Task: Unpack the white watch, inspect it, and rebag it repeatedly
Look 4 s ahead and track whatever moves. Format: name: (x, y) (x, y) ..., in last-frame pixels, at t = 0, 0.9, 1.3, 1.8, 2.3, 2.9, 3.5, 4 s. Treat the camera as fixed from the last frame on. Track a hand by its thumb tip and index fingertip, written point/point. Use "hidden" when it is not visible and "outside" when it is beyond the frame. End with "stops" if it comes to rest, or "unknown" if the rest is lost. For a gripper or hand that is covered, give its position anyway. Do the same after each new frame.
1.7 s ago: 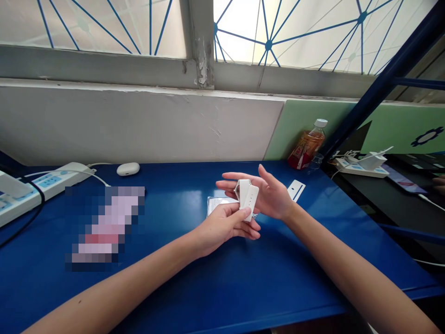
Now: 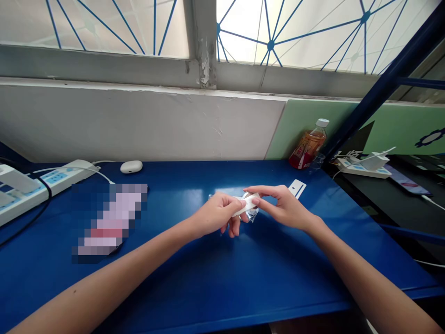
white wristwatch: (246, 203) (254, 198) (250, 203) (246, 204) hidden hidden hidden hidden
left hand: (249, 201)/(246, 222) (235, 216)/(235, 195) (235, 218)/(236, 197) stops
right hand: (253, 199)/(244, 192) (261, 188)/(257, 193) (255, 197)/(252, 195) (250, 210)/(243, 204) (248, 209)/(244, 207) (249, 212)/(242, 210) (259, 202)/(250, 203) (256, 204)/(249, 202)

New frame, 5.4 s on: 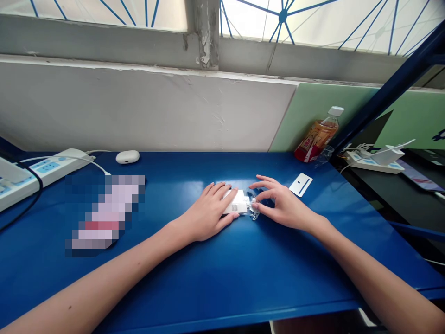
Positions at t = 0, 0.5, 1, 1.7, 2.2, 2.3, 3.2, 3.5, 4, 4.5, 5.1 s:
white wristwatch: hidden hidden hidden hidden hidden hidden (253, 198) (247, 203) (246, 205) stops
clear plastic bag with white paper insert: (239, 202) (239, 203) (237, 204) (237, 203) (242, 201) (242, 202) (251, 208) (247, 211) stops
left hand: (238, 215)/(240, 192) (238, 216)/(240, 193) (238, 216)/(239, 193) (238, 216)/(239, 193) (236, 211)/(242, 192) (237, 212)/(245, 193) (234, 206)/(237, 183) (238, 213)/(243, 194) (243, 231)/(243, 193) (243, 237)/(238, 193) (244, 235)/(237, 193)
right hand: (254, 205)/(254, 209) (250, 216)/(238, 196) (242, 224)/(240, 196) (239, 245)/(241, 196) (256, 196)/(242, 190) (255, 198)/(242, 190) (262, 186)/(258, 191) (255, 188)/(250, 193) (249, 220)/(244, 192) (250, 235)/(242, 191) (249, 233)/(239, 193)

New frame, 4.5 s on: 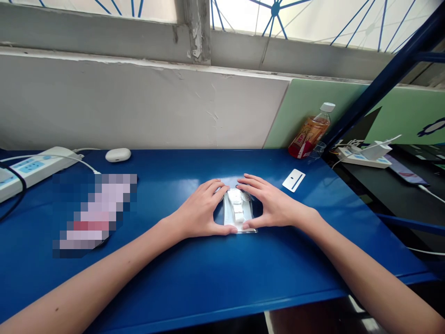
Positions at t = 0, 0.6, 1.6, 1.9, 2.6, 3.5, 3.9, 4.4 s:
right hand: (243, 231)/(235, 188) (242, 229)/(233, 190) (251, 234)/(241, 182) (251, 233)/(241, 182) (253, 226)/(243, 183) unknown

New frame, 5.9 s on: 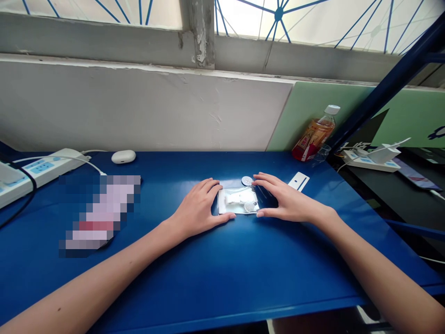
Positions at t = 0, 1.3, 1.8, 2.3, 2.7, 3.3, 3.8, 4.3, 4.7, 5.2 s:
left hand: (235, 216)/(224, 188) (232, 218)/(228, 190) (230, 204)/(228, 192) (229, 208)/(230, 184) (234, 217)/(234, 192) (233, 222)/(231, 191) (233, 222)/(232, 193) stops
right hand: (257, 217)/(251, 185) (257, 219)/(250, 189) (257, 212)/(246, 195) (256, 197)/(252, 189) (255, 204)/(248, 192) (254, 226)/(247, 192) (254, 222)/(247, 193) (254, 219)/(248, 194) (263, 206)/(249, 194) (259, 205)/(247, 199)

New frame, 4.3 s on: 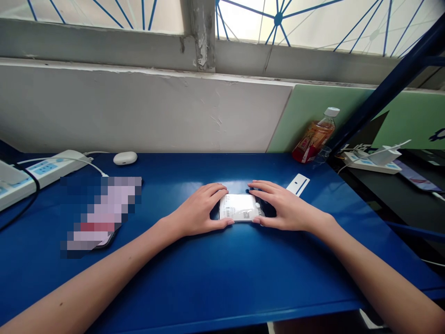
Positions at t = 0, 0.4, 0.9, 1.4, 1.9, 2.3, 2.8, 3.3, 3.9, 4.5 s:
right hand: (255, 221)/(248, 195) (263, 208)/(249, 196) (260, 207)/(247, 201) (261, 206)/(247, 200) (261, 207)/(251, 202) (262, 207)/(255, 206) (263, 199)/(260, 200) (258, 204)/(252, 202) (256, 211)/(250, 204) (268, 208)/(263, 199)

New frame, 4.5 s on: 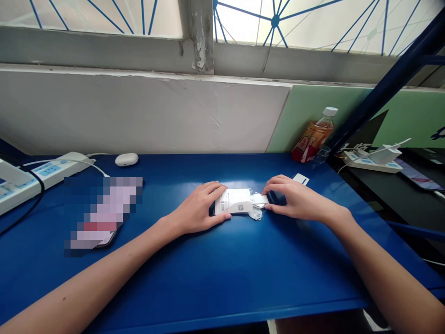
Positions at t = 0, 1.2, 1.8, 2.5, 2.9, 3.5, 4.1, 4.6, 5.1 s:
white wristwatch: (259, 199) (276, 182) (298, 177) (288, 186) (254, 181) (248, 184) (249, 185) (242, 176) (244, 178)
left hand: (231, 217)/(231, 190) (230, 219)/(229, 192) (232, 225)/(231, 192) (252, 224)/(257, 202) (260, 198)/(269, 219) (254, 198)/(264, 217) (254, 200)/(268, 215) (252, 191)/(266, 204) (253, 193)/(267, 206)
right hand: (266, 208)/(261, 198) (268, 183)/(270, 185) (299, 151)/(295, 172) (303, 169)/(281, 182) (261, 152)/(240, 159) (252, 161)/(227, 169) (253, 162)/(227, 167) (244, 147)/(217, 161) (244, 150)/(220, 164)

